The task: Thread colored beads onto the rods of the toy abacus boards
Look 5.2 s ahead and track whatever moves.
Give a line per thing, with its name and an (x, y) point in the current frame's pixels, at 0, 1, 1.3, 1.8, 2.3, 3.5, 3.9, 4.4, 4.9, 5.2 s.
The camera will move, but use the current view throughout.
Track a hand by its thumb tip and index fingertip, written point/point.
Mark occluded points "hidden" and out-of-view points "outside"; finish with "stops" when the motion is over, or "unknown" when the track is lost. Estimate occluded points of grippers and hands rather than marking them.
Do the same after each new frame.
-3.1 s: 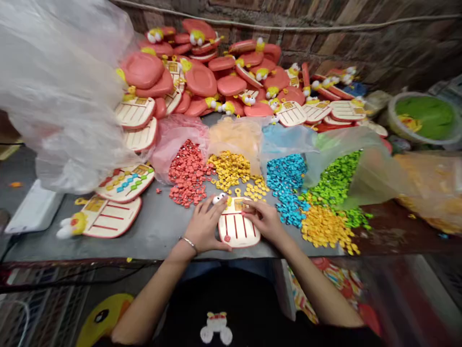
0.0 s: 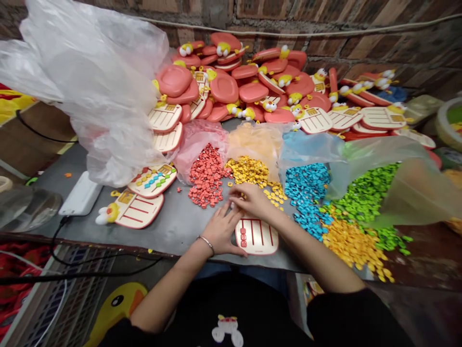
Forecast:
small red bead: hidden (265, 207) (260, 214) (244, 218) (243, 225) stops
small yellow bead: hidden hidden hidden hidden hidden (255, 187) (266, 206) (269, 218) (253, 227) (253, 244)
left hand: (248, 256)/(246, 212) (246, 257)/(245, 213) (249, 256)/(248, 209) (249, 258)/(248, 206) (248, 257)/(244, 214) (249, 261)/(245, 226) (248, 260)/(244, 226) (250, 261)/(245, 225) (248, 260)/(245, 223) (246, 256)/(247, 219)
right hand: (229, 199)/(229, 198) (267, 208)/(264, 212) (261, 221)/(256, 213) (250, 221)/(242, 212) (218, 192)/(217, 189) (258, 190)/(255, 189) (269, 210)/(263, 211) (273, 222)/(267, 224) (252, 228)/(247, 214) (263, 196)/(258, 193)

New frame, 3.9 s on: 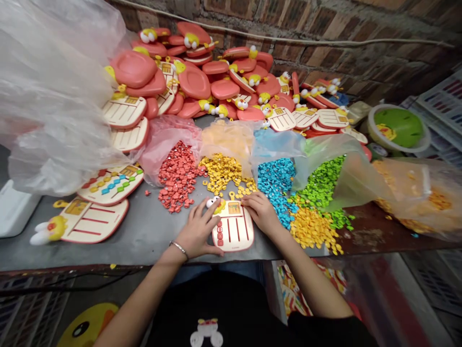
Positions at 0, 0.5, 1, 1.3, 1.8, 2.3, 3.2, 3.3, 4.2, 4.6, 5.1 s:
small yellow bead: (240, 201) (244, 214) (228, 223) (228, 241) stops
small yellow bead: hidden hidden hidden (238, 189) (240, 197) (230, 215) (228, 235) stops
small yellow bead: hidden hidden hidden hidden hidden hidden (239, 194) (242, 198) (234, 217) (228, 229) (228, 229)
small yellow bead: hidden hidden hidden hidden hidden hidden hidden hidden hidden (253, 188) (245, 200)
left hand: (225, 258)/(220, 224) (226, 258)/(221, 223) (224, 257)/(222, 220) (222, 254)/(223, 216) (221, 248)/(222, 214) (222, 252)/(223, 213) (223, 254)/(221, 216) (223, 255)/(222, 216) (223, 254)/(223, 217) (223, 255)/(223, 217) (223, 253)/(229, 229)
right hand: (243, 206)/(238, 207) (247, 216)/(242, 220) (227, 225)/(222, 212) (237, 192)/(233, 189) (241, 201)/(235, 198) (232, 216)/(231, 210) (240, 196)/(236, 195) (245, 201)/(241, 201) (233, 218)/(232, 208) (251, 190)/(248, 189) (247, 202)/(245, 204)

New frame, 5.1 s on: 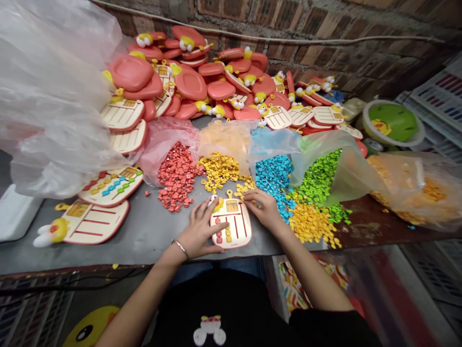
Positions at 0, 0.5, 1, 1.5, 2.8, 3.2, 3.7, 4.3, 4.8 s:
small yellow bead: (243, 198) (235, 214) (227, 220) stops
small blue bead: hidden hidden hidden (264, 193) (236, 215) (239, 235) stops
small blue bead: hidden hidden hidden hidden hidden (267, 207) (269, 203) (241, 200) (236, 214)
left hand: (224, 249)/(228, 226) (223, 251)/(224, 216) (221, 247)/(225, 213) (223, 249)/(229, 211) (231, 249)/(233, 212) stops
right hand: (246, 199)/(243, 201) (238, 214)/(235, 217) (240, 212)/(239, 208) (266, 194)/(262, 195) (239, 214)/(235, 213) (269, 208)/(264, 208) (271, 206)/(265, 202) (242, 201)/(240, 203) (241, 213)/(237, 216)

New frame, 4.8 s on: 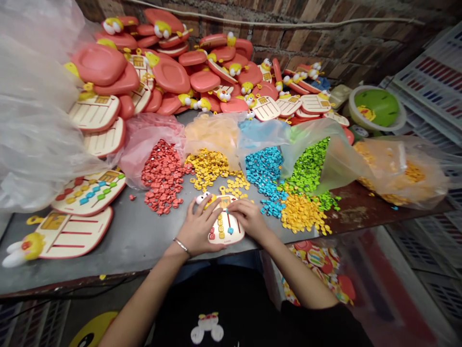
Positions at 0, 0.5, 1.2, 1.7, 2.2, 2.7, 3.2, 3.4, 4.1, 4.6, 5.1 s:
small blue bead: (228, 211) (230, 227) stops
small blue bead: hidden (262, 202) (233, 194) (234, 200) (229, 219) stops
small blue bead: hidden hidden hidden hidden hidden (261, 205) (233, 196) (235, 206) (229, 216) stops
right hand: (232, 209)/(228, 213) (263, 201)/(260, 202) (234, 199)/(228, 200) (235, 202)/(229, 204) (229, 220)/(228, 218) (264, 209)/(258, 207) (234, 200)/(231, 203) (236, 206)/(231, 208) (255, 212)/(251, 209) (269, 207)/(262, 204) (289, 176)/(286, 175)

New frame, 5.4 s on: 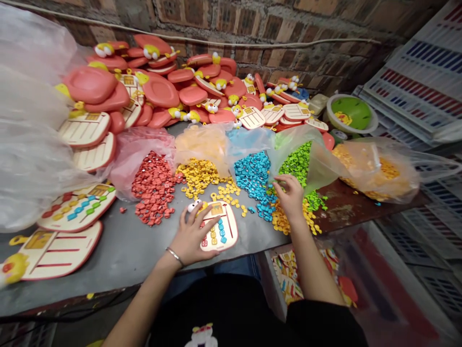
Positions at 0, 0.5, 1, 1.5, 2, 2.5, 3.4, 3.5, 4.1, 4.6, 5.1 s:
small green bead: (274, 180) (226, 207) (229, 222) stops
small green bead: hidden hidden hidden (252, 190) (225, 205) (225, 205) (227, 207) (229, 206) (228, 200) (225, 205) (227, 214)
right hand: (276, 182)/(273, 180) (224, 212)/(223, 215) (268, 191)/(263, 192) (254, 192)/(251, 191) (224, 210)/(224, 213) (265, 186)/(260, 185) (225, 209)/(221, 208) (230, 204)/(225, 204) (230, 202)/(228, 203) (224, 203)/(223, 205) (222, 206)/(226, 207)

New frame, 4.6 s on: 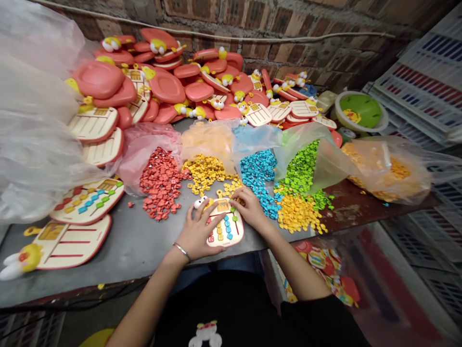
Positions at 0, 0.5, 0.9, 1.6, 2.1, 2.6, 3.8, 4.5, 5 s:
small green bead: (231, 201) (233, 211) (237, 229) stops
small green bead: hidden (231, 204) (236, 223) stops
small green bead: hidden hidden hidden (290, 185) (244, 200) (234, 217) stops
right hand: (231, 200)/(230, 202) (228, 202)/(232, 204) (274, 191)/(271, 193) (289, 186)/(287, 184) (248, 201)/(243, 199) (236, 220)/(230, 217) (245, 191)/(244, 193) (239, 197)/(236, 200) (230, 202)/(231, 204)

